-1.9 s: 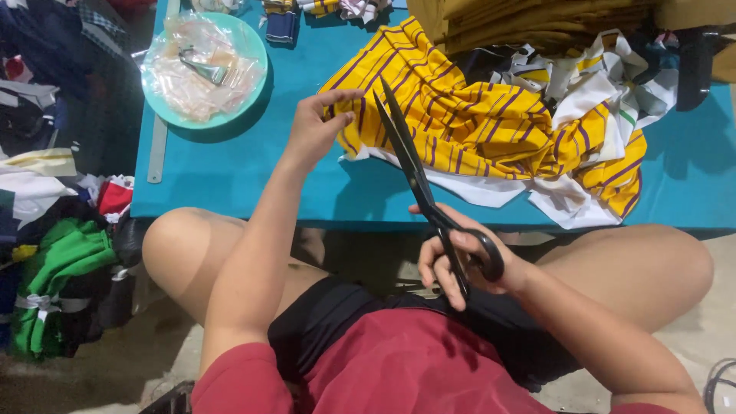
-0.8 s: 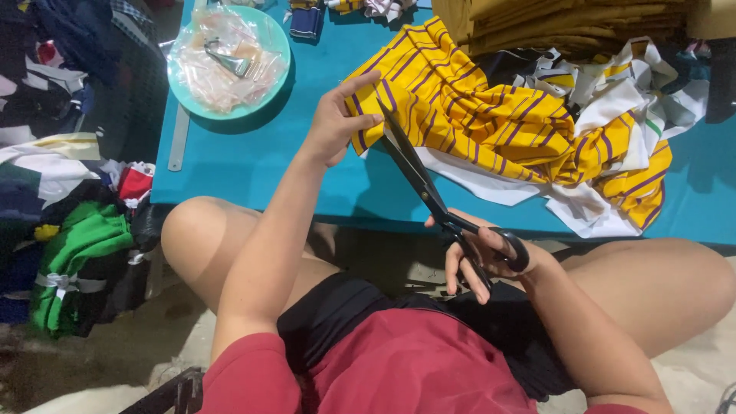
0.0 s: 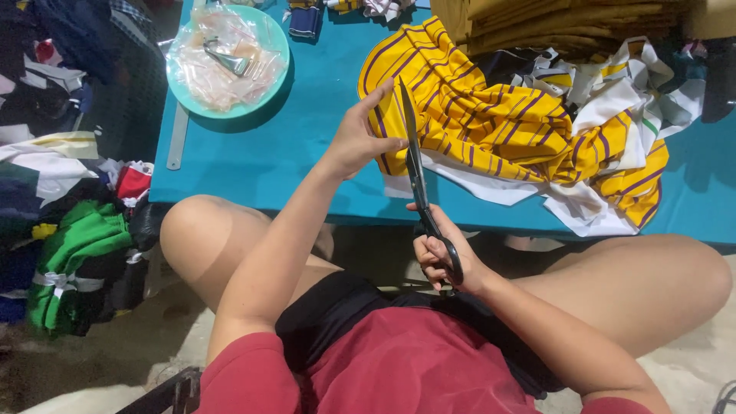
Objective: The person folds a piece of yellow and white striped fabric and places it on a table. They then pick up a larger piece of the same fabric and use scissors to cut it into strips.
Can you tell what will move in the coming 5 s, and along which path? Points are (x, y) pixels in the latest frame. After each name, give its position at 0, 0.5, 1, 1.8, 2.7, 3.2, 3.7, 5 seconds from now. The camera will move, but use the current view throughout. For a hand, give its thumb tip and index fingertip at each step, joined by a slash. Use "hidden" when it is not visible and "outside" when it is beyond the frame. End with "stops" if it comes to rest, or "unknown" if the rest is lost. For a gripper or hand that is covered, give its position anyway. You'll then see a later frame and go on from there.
left hand: (407, 147)/(395, 81) (407, 149)/(395, 84) (405, 146)/(394, 84) (407, 128)/(396, 80) (413, 141)/(399, 82) (396, 115)/(391, 78) (417, 141)/(401, 82) (406, 131)/(393, 80)
right hand: (429, 240)/(407, 210) (425, 238)/(409, 212) (412, 240)/(406, 215) (419, 240)/(408, 212) (414, 237)/(409, 210) (418, 242)/(407, 216) stops

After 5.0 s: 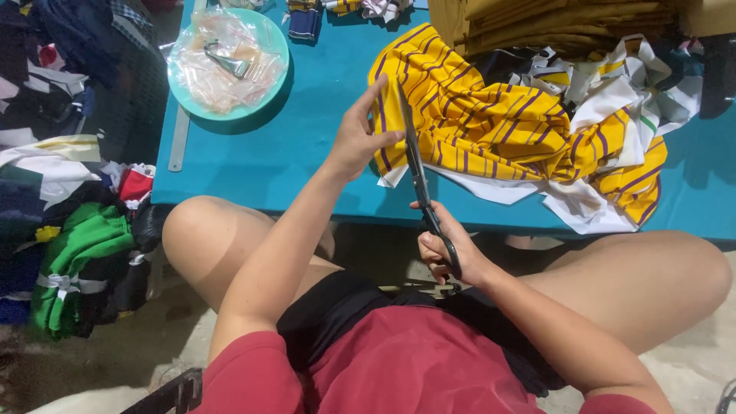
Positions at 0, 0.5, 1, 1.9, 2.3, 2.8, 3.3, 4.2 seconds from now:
large black scissors: (420, 187) (428, 183) (430, 183) (430, 184) (431, 184) (431, 184) (427, 186) (461, 132)
left hand: (404, 130)/(391, 80) (419, 145)/(395, 82) (416, 145)/(392, 83) (416, 144)/(395, 83) (416, 145)/(394, 83) (417, 146)/(394, 85) (417, 137)/(397, 86) (367, 146)/(383, 88)
right hand: (420, 237)/(409, 210) (428, 234)/(412, 199) (435, 233)/(415, 199) (428, 235)/(414, 205) (437, 236)/(414, 204) (432, 234)/(415, 208) (418, 231)/(414, 207) (464, 178)/(478, 142)

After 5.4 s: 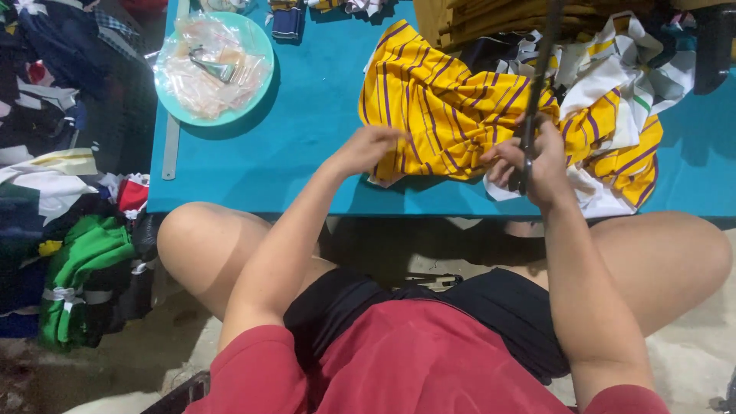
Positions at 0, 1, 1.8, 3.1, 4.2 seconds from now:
large black scissors: (534, 109) (437, 184) (425, 175) (419, 181) (423, 174)
left hand: (393, 142)/(411, 137) (373, 93)/(366, 59) (408, 123)/(394, 58) (371, 75)/(378, 57) (403, 114)/(388, 53)
right hand: (497, 144)/(515, 119) (481, 214)/(430, 199) (429, 235)/(414, 196) (418, 227)/(412, 205) (423, 229)/(413, 199)

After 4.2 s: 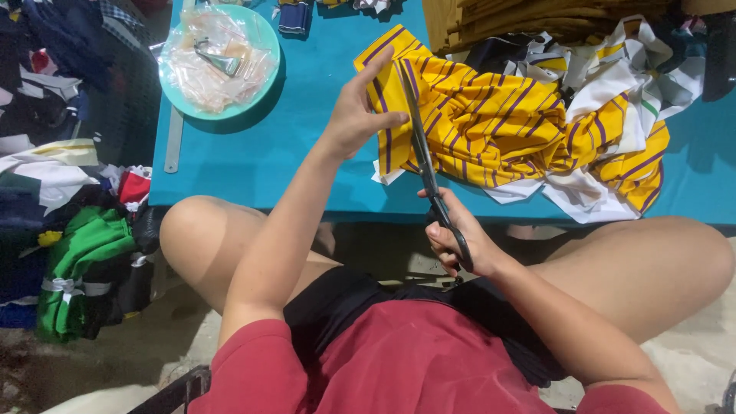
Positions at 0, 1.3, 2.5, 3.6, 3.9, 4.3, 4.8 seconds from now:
left hand: (409, 114)/(395, 53) (390, 88)/(394, 60) (418, 122)/(401, 56) (395, 100)/(399, 64) (391, 92)/(394, 65) (407, 114)/(398, 61) (416, 124)/(402, 60)

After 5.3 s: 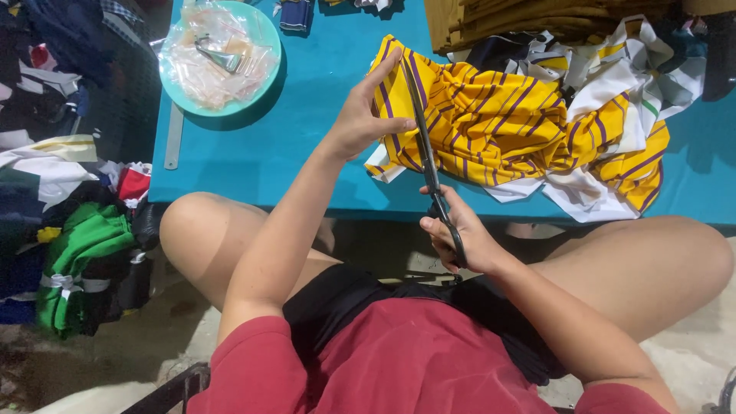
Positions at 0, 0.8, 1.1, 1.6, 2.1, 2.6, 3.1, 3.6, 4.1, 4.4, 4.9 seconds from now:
left hand: (416, 122)/(404, 56) (414, 113)/(405, 56) (416, 118)/(401, 54) (411, 107)/(401, 55) (405, 105)/(401, 59) (413, 113)/(401, 55) (420, 117)/(402, 54) (419, 120)/(402, 54) (415, 113)/(403, 53) (397, 87)/(399, 59) (399, 107)/(393, 54)

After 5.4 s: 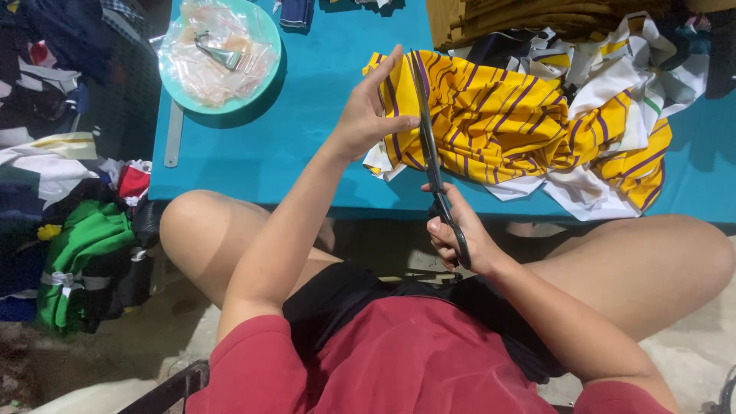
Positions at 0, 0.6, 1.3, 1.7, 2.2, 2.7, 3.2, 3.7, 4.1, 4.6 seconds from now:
left hand: (420, 118)/(403, 52) (423, 121)/(408, 53) (419, 123)/(405, 51) (397, 87)/(396, 55) (415, 112)/(400, 49) (420, 118)/(403, 51) (415, 108)/(402, 51) (405, 101)/(395, 48) (417, 116)/(399, 47) (415, 117)/(400, 48)

